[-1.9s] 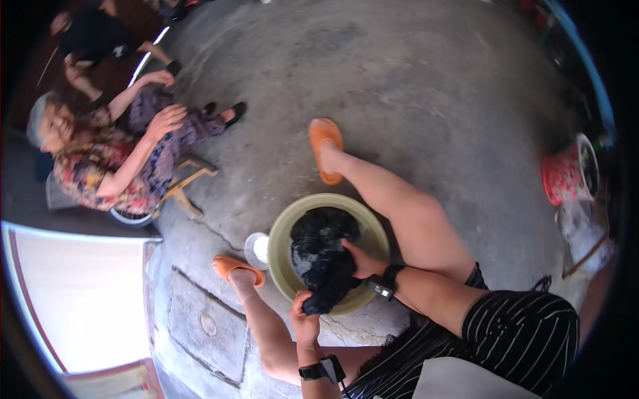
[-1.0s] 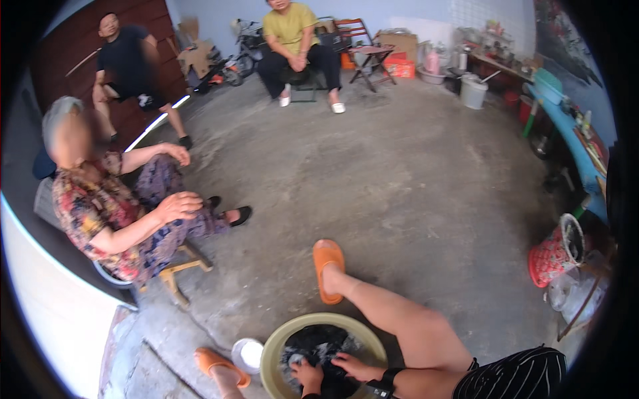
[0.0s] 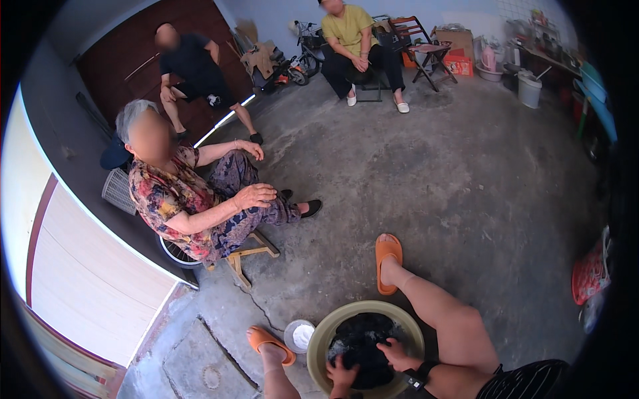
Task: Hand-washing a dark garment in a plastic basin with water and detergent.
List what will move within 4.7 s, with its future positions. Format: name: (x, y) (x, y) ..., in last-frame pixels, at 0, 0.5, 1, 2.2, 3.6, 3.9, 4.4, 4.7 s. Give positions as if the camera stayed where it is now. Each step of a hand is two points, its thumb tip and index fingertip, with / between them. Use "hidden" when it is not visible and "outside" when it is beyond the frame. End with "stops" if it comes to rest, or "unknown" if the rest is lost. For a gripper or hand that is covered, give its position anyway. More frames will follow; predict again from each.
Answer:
left hand: (356, 364)/(341, 358) (367, 365)/(364, 352) (365, 352)/(360, 351) (393, 362)/(390, 351) (393, 363)/(391, 354) (365, 352)/(361, 352) (356, 357)/(346, 357) (367, 358)/(361, 350)
right hand: (377, 346)/(386, 340) (377, 343)/(374, 349) (369, 366)/(370, 358) (381, 340)/(371, 347) (383, 344)/(374, 350) (374, 353)/(364, 357) (388, 339)/(391, 341) (385, 343)/(388, 345)

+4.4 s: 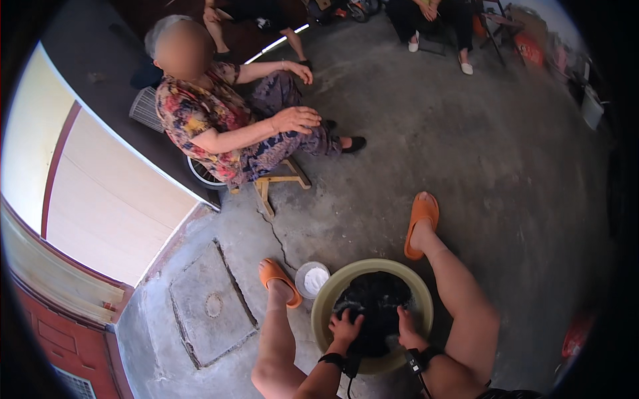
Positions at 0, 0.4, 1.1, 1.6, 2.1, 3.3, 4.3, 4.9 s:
left hand: (360, 317)/(349, 313) (369, 320)/(367, 310) (387, 323)/(385, 323) (373, 332)/(367, 316) (396, 335)/(392, 322) (362, 317)/(356, 309) (368, 317)/(365, 312) (354, 338)/(348, 316)
right hand: (396, 308)/(397, 309) (392, 312)/(394, 313) (389, 315)/(381, 316) (390, 313)/(398, 309) (386, 321)/(381, 315) (378, 313)/(384, 312) (365, 336)/(371, 320) (368, 316)/(354, 323)

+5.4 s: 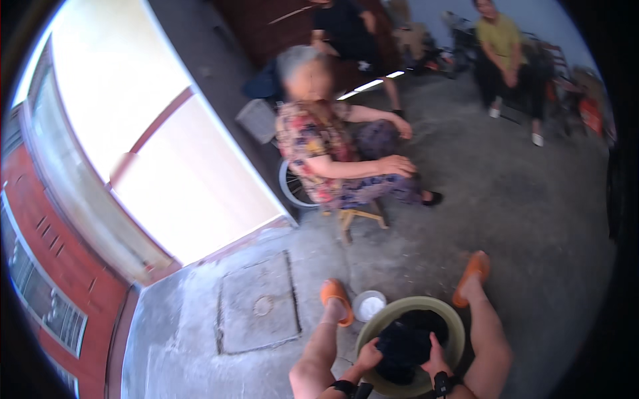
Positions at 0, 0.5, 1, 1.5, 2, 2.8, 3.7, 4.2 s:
dark wet garment: (406, 346) (410, 342) (409, 340) (416, 336) (405, 341) (412, 339) (407, 344) (419, 335)
left hand: (382, 349)/(382, 340) (406, 362)/(402, 342) (398, 352)/(399, 340) (416, 348)/(411, 342) (389, 343)/(382, 342) (408, 374)/(417, 359) (393, 367)/(400, 348) (417, 369)/(417, 355)
right hand: (434, 332)/(418, 334) (421, 360)/(435, 349) (411, 350)/(416, 354) (419, 341)/(409, 346) (412, 346)/(407, 349) (409, 366)/(424, 343) (411, 357)/(426, 358) (419, 351)/(411, 350)

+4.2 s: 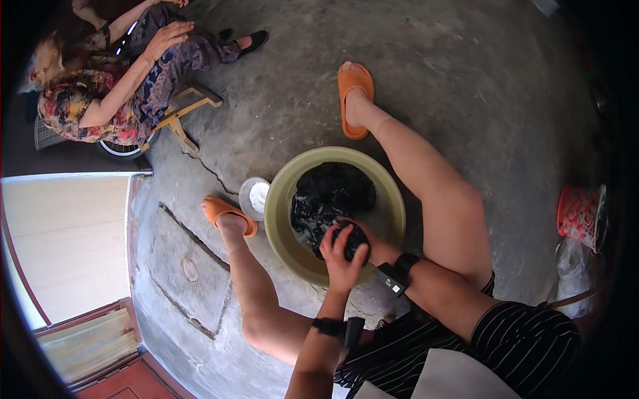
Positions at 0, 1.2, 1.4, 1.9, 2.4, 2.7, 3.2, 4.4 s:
left hand: (359, 248)/(346, 233) (364, 247)/(358, 232) (334, 226)/(329, 219) (315, 218)/(315, 223) (334, 223)/(322, 213) (365, 238)/(358, 222) (345, 227)/(341, 224) (345, 220)/(332, 216)
right hand: (346, 222)/(336, 225) (353, 217)/(343, 220) (332, 224)/(327, 216) (332, 226)/(332, 222) (339, 219)/(346, 215) (353, 204)/(338, 217) (345, 215)/(343, 215) (344, 216)/(334, 217)

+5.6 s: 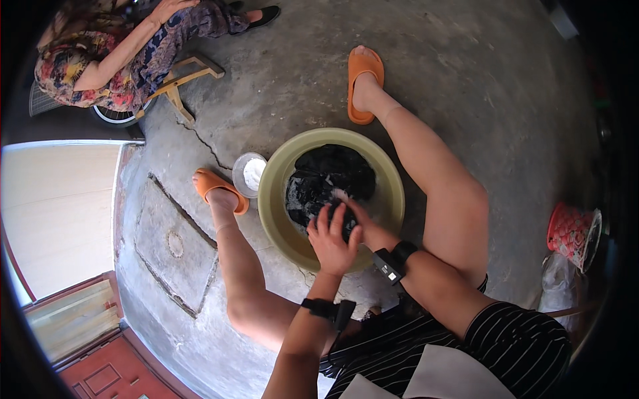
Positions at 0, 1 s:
left hand: (356, 227)/(343, 208) (330, 225)/(331, 214)
right hand: (343, 191)/(328, 202) (357, 187)/(362, 186)

